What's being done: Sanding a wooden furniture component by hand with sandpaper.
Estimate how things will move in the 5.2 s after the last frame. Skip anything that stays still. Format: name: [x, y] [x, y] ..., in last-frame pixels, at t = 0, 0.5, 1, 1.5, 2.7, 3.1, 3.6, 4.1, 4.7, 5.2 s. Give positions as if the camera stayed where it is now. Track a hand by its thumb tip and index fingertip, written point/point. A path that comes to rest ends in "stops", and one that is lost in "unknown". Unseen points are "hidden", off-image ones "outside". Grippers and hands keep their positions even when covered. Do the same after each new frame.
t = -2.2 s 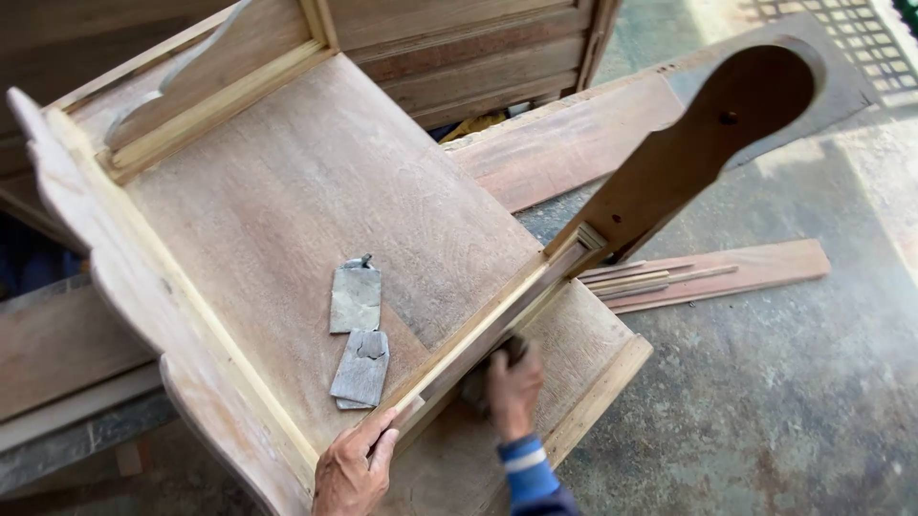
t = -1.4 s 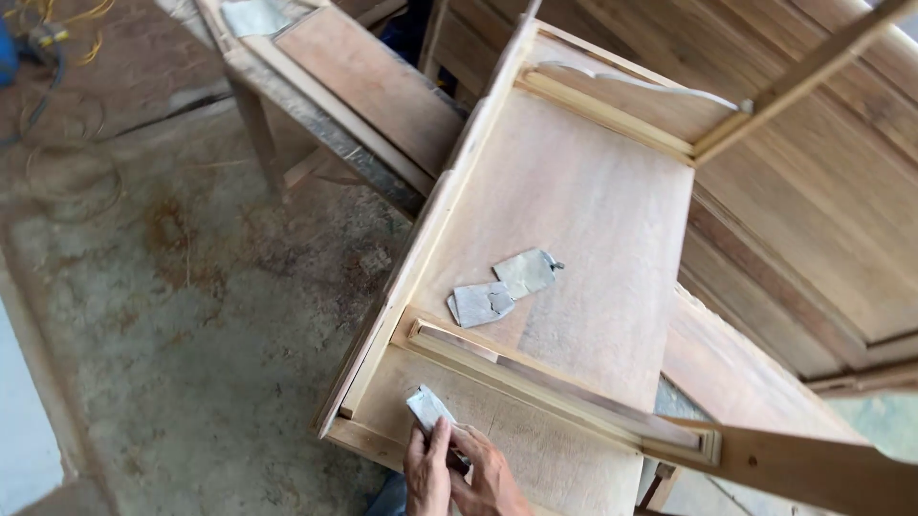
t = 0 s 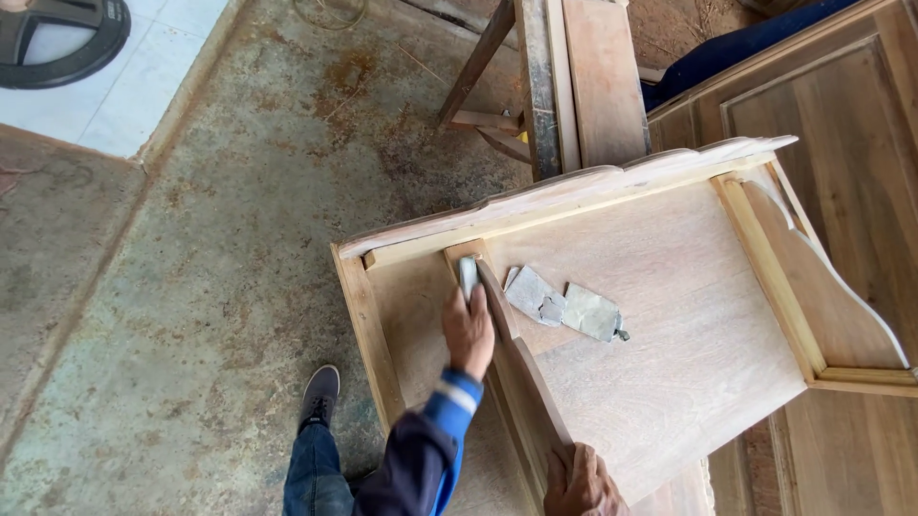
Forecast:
folded gray sandpaper: [468, 280] [472, 296] [465, 274] [450, 258] [495, 395] [449, 274] [432, 253] [452, 297] [451, 281] [461, 327]
left hand: [481, 298]/[480, 303] [488, 317]/[490, 318] [481, 302]/[478, 292] [462, 275]/[457, 270] [486, 382]/[476, 361] [464, 305]/[452, 286] [444, 273]/[435, 260] [465, 314]/[451, 287] [461, 295]/[453, 279] [476, 338]/[474, 331]

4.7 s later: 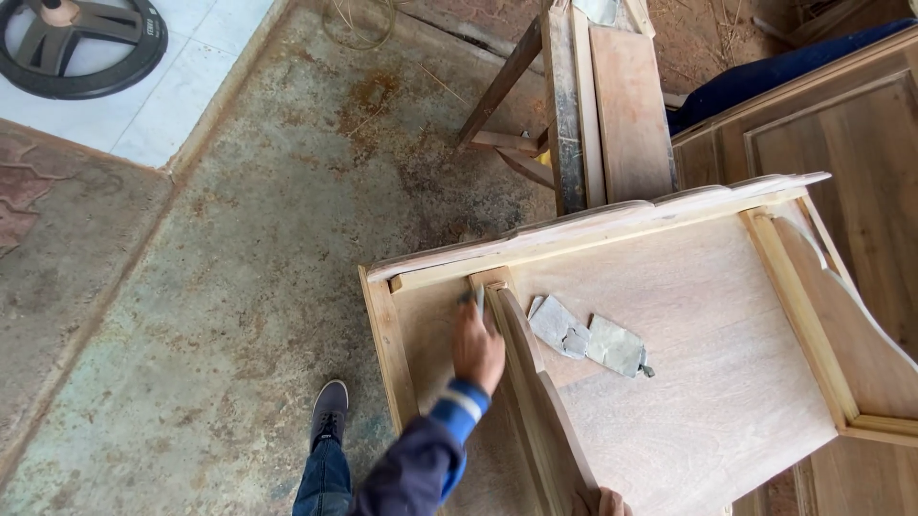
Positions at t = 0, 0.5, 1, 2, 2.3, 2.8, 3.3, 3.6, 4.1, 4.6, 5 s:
folded gray sandpaper: [475, 300] [484, 348] [515, 350] [483, 291] [520, 384] [523, 408] [491, 351] [473, 287] [491, 420] [514, 399] [494, 358]
left hand: [485, 315]/[477, 298] [500, 359]/[497, 352] [530, 362]/[515, 333] [499, 299]/[507, 303] [534, 388]/[517, 353] [532, 404]/[519, 374] [512, 364]/[497, 338] [496, 309]/[495, 308] [485, 431]/[477, 414] [517, 408]/[513, 393] [501, 372]/[493, 356]

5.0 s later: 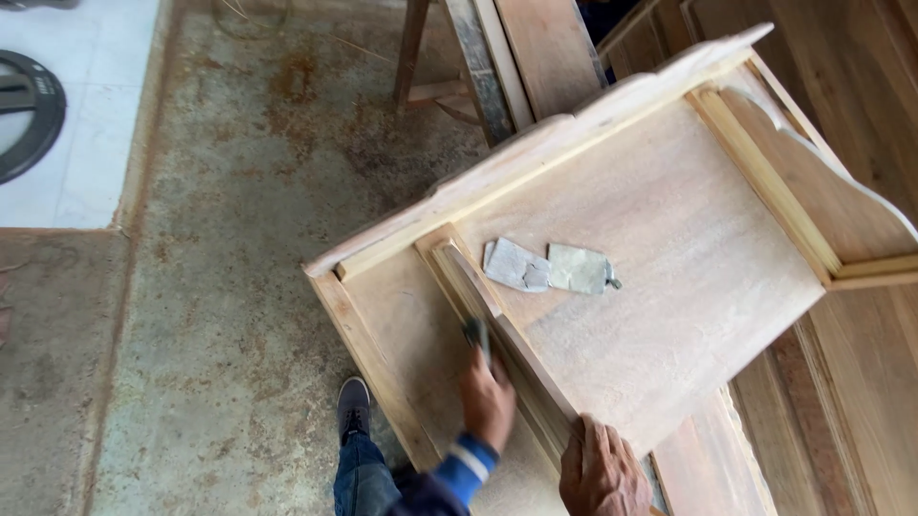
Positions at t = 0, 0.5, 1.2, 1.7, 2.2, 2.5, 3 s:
folded gray sandpaper: [478, 338] [457, 309] [466, 312] [479, 327] [471, 345] [467, 312] [463, 314]
left hand: [488, 350]/[477, 335] [473, 333]/[458, 315] [476, 313]/[475, 300] [482, 329]/[483, 320] [479, 347]/[466, 323] [484, 328]/[484, 319] [478, 325]/[488, 325]
right hand: [576, 433]/[584, 413] [583, 442]/[593, 422] [600, 440]/[607, 433] [597, 440]/[600, 434] [576, 430]/[588, 414] [575, 428]/[588, 410] [582, 432]/[590, 419]

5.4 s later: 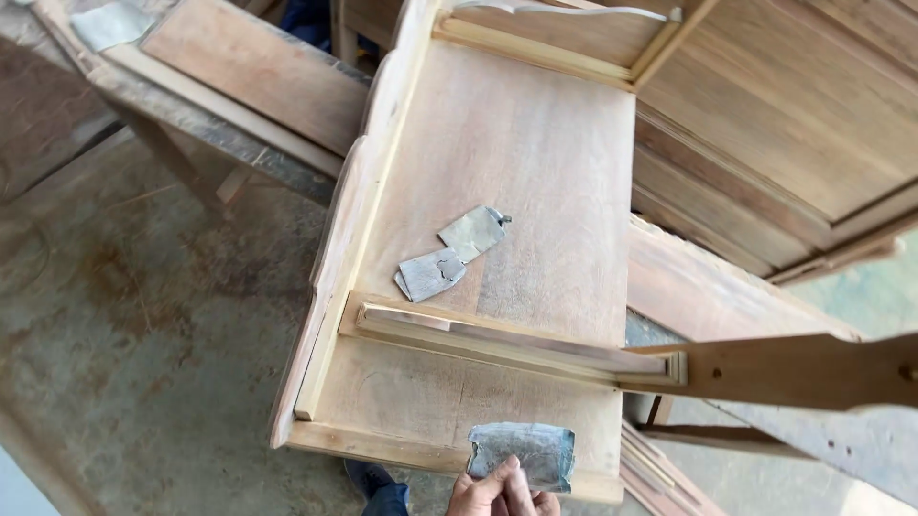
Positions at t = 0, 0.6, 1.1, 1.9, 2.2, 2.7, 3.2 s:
folded gray sandpaper: [521, 454] [587, 448] [455, 344] [532, 376] [554, 385] [553, 381] [540, 374]
left hand: [508, 457]/[516, 445] [385, 337]/[389, 319] [394, 319]/[398, 308] [366, 326]/[377, 310] [355, 332]/[365, 312] [357, 328]/[368, 311] [376, 326]/[385, 311]

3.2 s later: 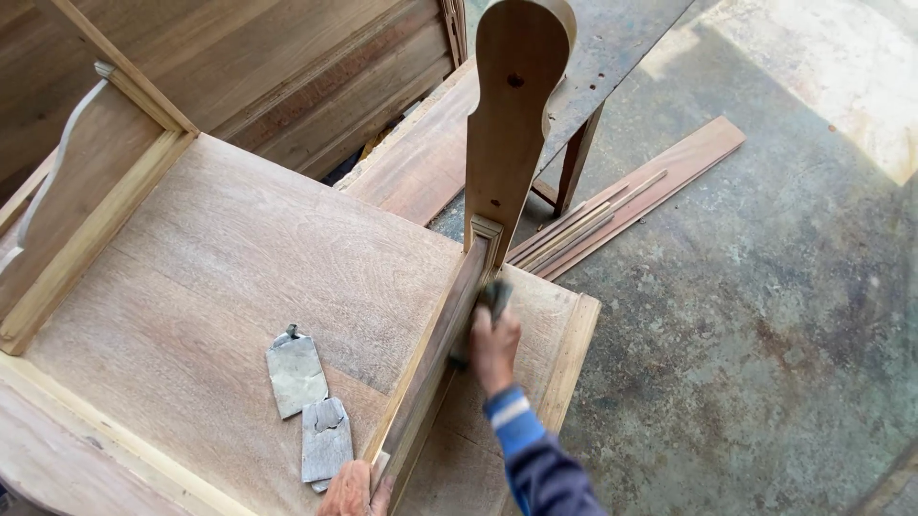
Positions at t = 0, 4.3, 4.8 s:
folded gray sandpaper: [486, 312] [509, 295] [490, 263]
right hand: [482, 318]/[481, 316] [507, 301]/[512, 287] [499, 271]/[498, 248]

